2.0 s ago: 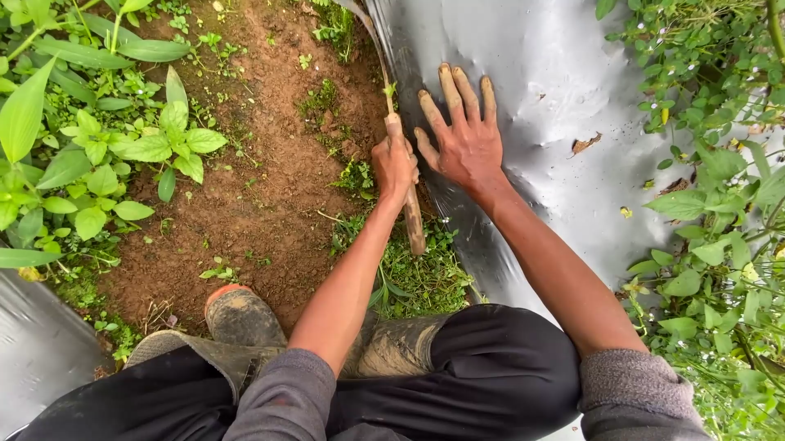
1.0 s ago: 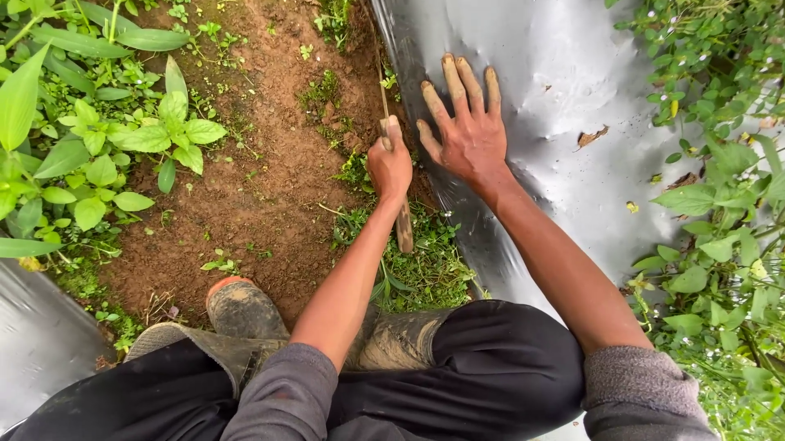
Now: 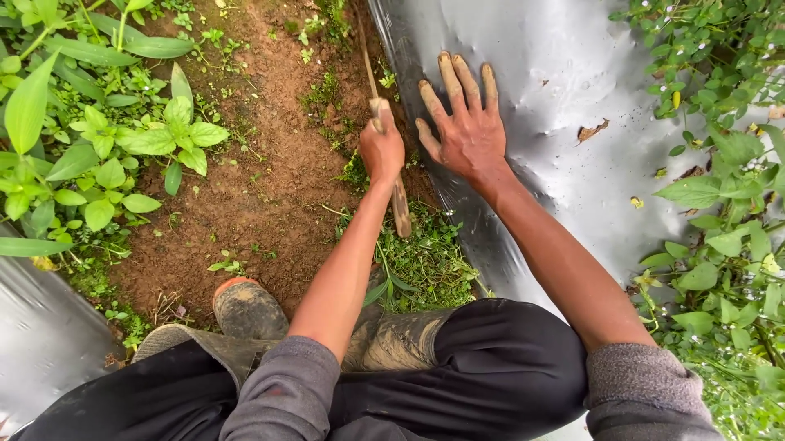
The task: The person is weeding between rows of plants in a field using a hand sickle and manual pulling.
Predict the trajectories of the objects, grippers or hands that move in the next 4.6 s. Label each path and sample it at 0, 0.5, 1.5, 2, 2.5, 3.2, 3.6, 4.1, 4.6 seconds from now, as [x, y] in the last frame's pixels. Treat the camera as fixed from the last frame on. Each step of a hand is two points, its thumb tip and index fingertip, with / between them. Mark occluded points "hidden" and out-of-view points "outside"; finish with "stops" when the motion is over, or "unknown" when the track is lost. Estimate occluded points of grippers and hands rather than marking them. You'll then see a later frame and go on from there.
hand sickle with wooden handle: [377, 103] [373, 114] [382, 117] [376, 130] [373, 122] [371, 131] outside [228, 101] [263, 128]
clump of small mossy weeds: [329, 22] [329, 22] [329, 22] [329, 22] [312, 55] [309, 69] [309, 69] [309, 69] [341, 99]
left hand: [382, 111]/[395, 133] [380, 122]/[389, 138] [388, 126]/[398, 143] [383, 139]/[393, 154] [374, 128]/[394, 144] [382, 143]/[397, 151] outside [245, 127]/[238, 139] [262, 154]/[250, 153]

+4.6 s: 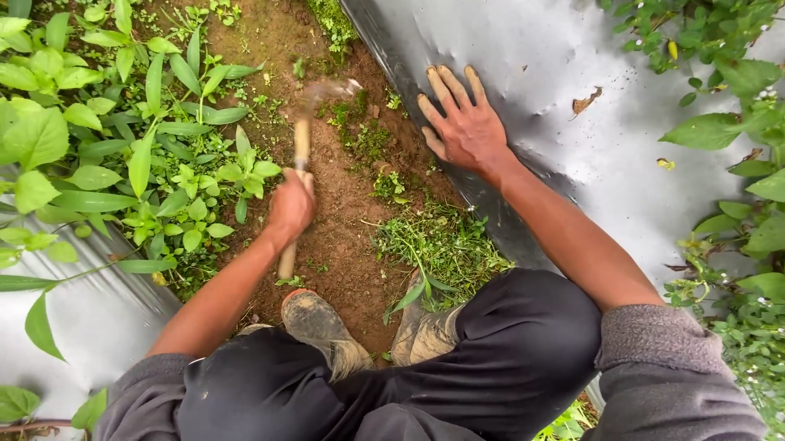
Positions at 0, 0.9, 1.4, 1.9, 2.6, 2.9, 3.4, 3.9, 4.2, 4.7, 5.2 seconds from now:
hand sickle with wooden handle: [302, 162] [292, 157] [257, 214] [277, 195] [278, 211] [274, 224] stops
clump of small mossy weeds: [356, 125] [359, 138] [372, 153] [403, 215] [429, 241] stops
left hand: [302, 182]/[296, 183] [292, 174]/[291, 187] [272, 223]/[260, 231] [292, 208]/[283, 214] [296, 226]/[283, 230] [284, 240]/[277, 243] stops
right hand: [421, 133]/[416, 97] [419, 136]/[417, 98] [332, 124]/[321, 92] [369, 208]/[376, 183] [371, 191]/[381, 164] [373, 149]/[379, 153] [391, 111]/[395, 111] [404, 119]/[402, 117] [384, 151]/[386, 158] [431, 160]/[427, 164] [415, 174]/[413, 174]

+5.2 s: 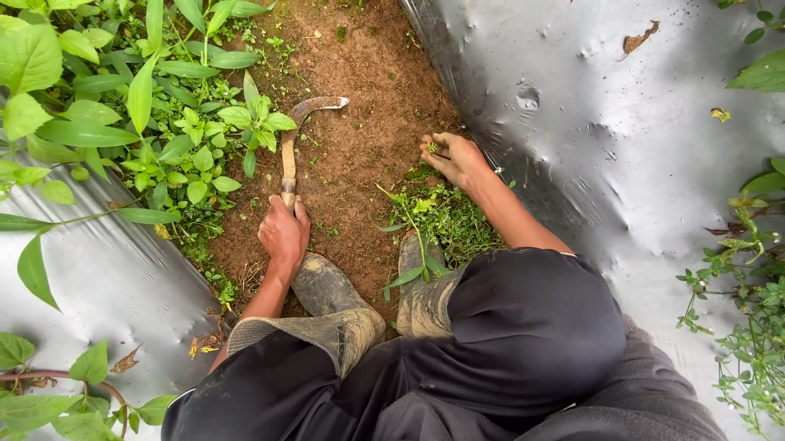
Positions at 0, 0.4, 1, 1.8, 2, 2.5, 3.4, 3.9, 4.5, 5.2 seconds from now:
hand sickle with wooden handle: [288, 185] [328, 170] [308, 153] [96, 269] [148, 291] [229, 316] [238, 289] [269, 295] [248, 292] [256, 288]
left hand: [297, 203]/[288, 209] [324, 186]/[317, 191] [307, 169]/[302, 175] [127, 265]/[131, 286] [173, 286]/[170, 303] [248, 313]/[237, 320] [255, 292]/[253, 294] [285, 296]/[283, 301] [262, 290]/[262, 290] [271, 285]/[272, 286]
right hand: [435, 134]/[431, 135] [410, 212]/[425, 183] [441, 197]/[448, 187] [192, 242]/[191, 240] [185, 203]/[178, 199] [220, 223]/[212, 220] [201, 188]/[186, 187] [204, 180]/[204, 172] [155, 218]/[148, 201] [197, 191]/[182, 190]

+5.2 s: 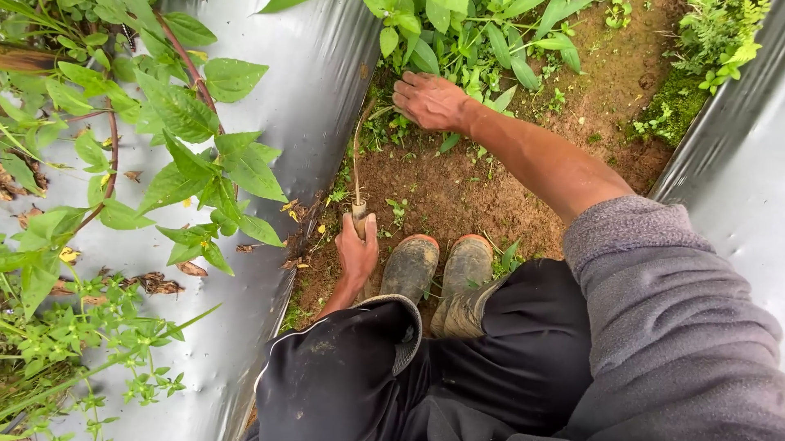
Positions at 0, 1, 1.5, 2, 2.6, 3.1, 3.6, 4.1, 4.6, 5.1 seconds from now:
hand sickle with wooden handle: [358, 208] [364, 213] [351, 220] [357, 213] [358, 199] [361, 207] [358, 185] [357, 179] stops
left hand: [370, 218]/[367, 218] [373, 226]/[362, 229] [367, 228]/[361, 231] [367, 223]/[365, 226] [368, 209]/[366, 211] [372, 213]/[371, 217] [370, 199]/[372, 205] [370, 190]/[371, 208] [367, 182]/[365, 196] [372, 188]/[374, 200]
right hand: [406, 111]/[394, 96] [447, 137]/[450, 124] [392, 116]/[375, 98] [431, 105]/[436, 90] [429, 111]/[427, 88] [428, 112]/[426, 84] [446, 114]/[435, 100] [432, 114]/[434, 101] [431, 116]/[430, 100] [441, 116]/[433, 100]

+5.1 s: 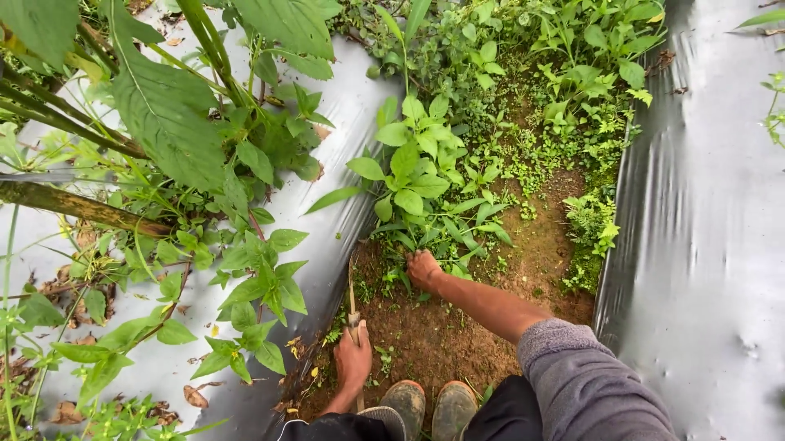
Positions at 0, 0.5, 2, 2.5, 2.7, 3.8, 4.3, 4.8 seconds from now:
hand sickle with wooden handle: [353, 318] [358, 330] [355, 335] [354, 330] [363, 330] [372, 319] [354, 346] [361, 366]
left hand: [363, 328]/[364, 340] [364, 337]/[367, 347] [364, 343]/[361, 360] [365, 336]/[363, 350] [373, 340]/[367, 353] [379, 332]/[380, 343] [365, 355]/[362, 366] [370, 374]/[364, 379]
right hand: [418, 273]/[411, 261] [423, 274]/[413, 260] [419, 272]/[421, 265] [420, 270]/[423, 265] [418, 265]/[421, 263] [416, 272]/[429, 277] [397, 300]/[401, 289] [354, 244]/[361, 257]

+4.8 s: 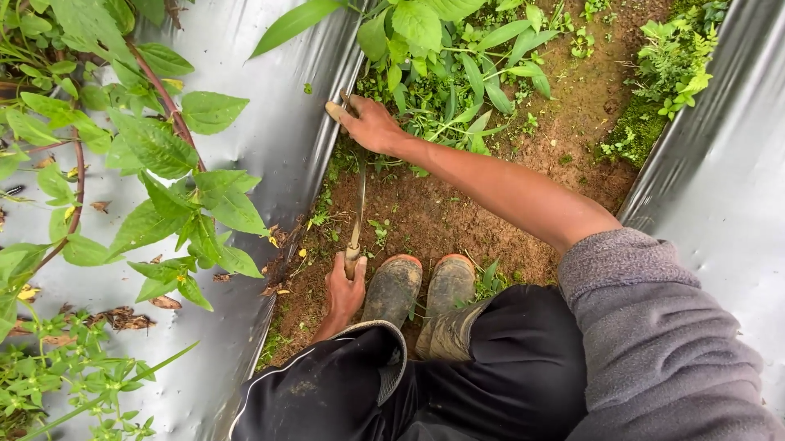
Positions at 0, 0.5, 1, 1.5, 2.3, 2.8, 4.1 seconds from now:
hand sickle with wooden handle: [352, 251] [345, 255] [335, 240] [337, 237] [336, 231] [337, 240] [336, 251]
left hand: [363, 260]/[356, 264] [354, 257]/[356, 269] [346, 247]/[348, 259] [348, 247]/[350, 264] [346, 239]/[352, 255] [345, 246]/[349, 263] [347, 255]/[346, 267]
right hand: [331, 110]/[343, 126] [334, 106]/[356, 120] [370, 168]/[372, 150] [408, 168]/[413, 170] [409, 167]/[414, 169] [405, 167]/[412, 169] [361, 171]/[364, 155]

